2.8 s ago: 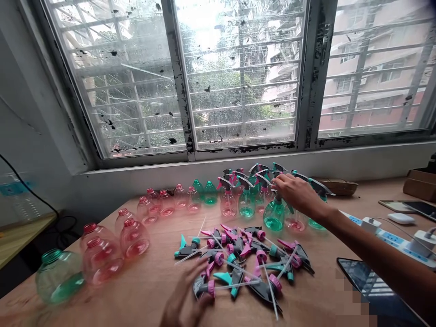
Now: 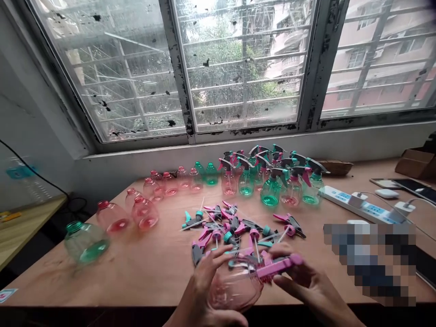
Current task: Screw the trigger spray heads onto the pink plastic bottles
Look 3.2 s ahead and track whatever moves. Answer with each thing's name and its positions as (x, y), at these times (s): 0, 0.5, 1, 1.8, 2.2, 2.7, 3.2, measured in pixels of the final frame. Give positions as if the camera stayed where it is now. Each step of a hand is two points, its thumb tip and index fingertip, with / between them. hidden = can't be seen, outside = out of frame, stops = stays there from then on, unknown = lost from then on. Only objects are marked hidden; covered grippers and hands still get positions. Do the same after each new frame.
pink plastic bottle: (234, 286) (237, 277) (246, 270) (251, 262) (255, 267) (252, 269) (251, 266)
pink and gray trigger spray head: (276, 266) (288, 265) (294, 257) (302, 259) (306, 260) (306, 261) (302, 259)
left hand: outside/(233, 257) (226, 279)/(219, 240) (251, 301)/(239, 249) (244, 287)/(227, 235) (252, 304)/(230, 236) (255, 308)/(234, 233) (249, 294)/(230, 235)
right hand: (277, 277)/(272, 255) (272, 264)/(265, 257) (274, 259)/(275, 258) (280, 263)/(278, 261) (281, 266)/(281, 259) (281, 267)/(280, 258) (280, 265)/(282, 266)

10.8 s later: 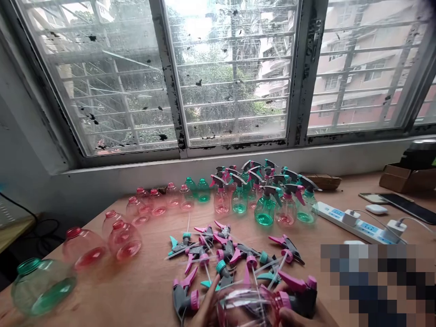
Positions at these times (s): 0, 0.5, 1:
pink plastic bottle: (247, 307) (248, 322) (246, 315)
left hand: (220, 312)/(224, 276) outside/(224, 280) outside/(220, 273)

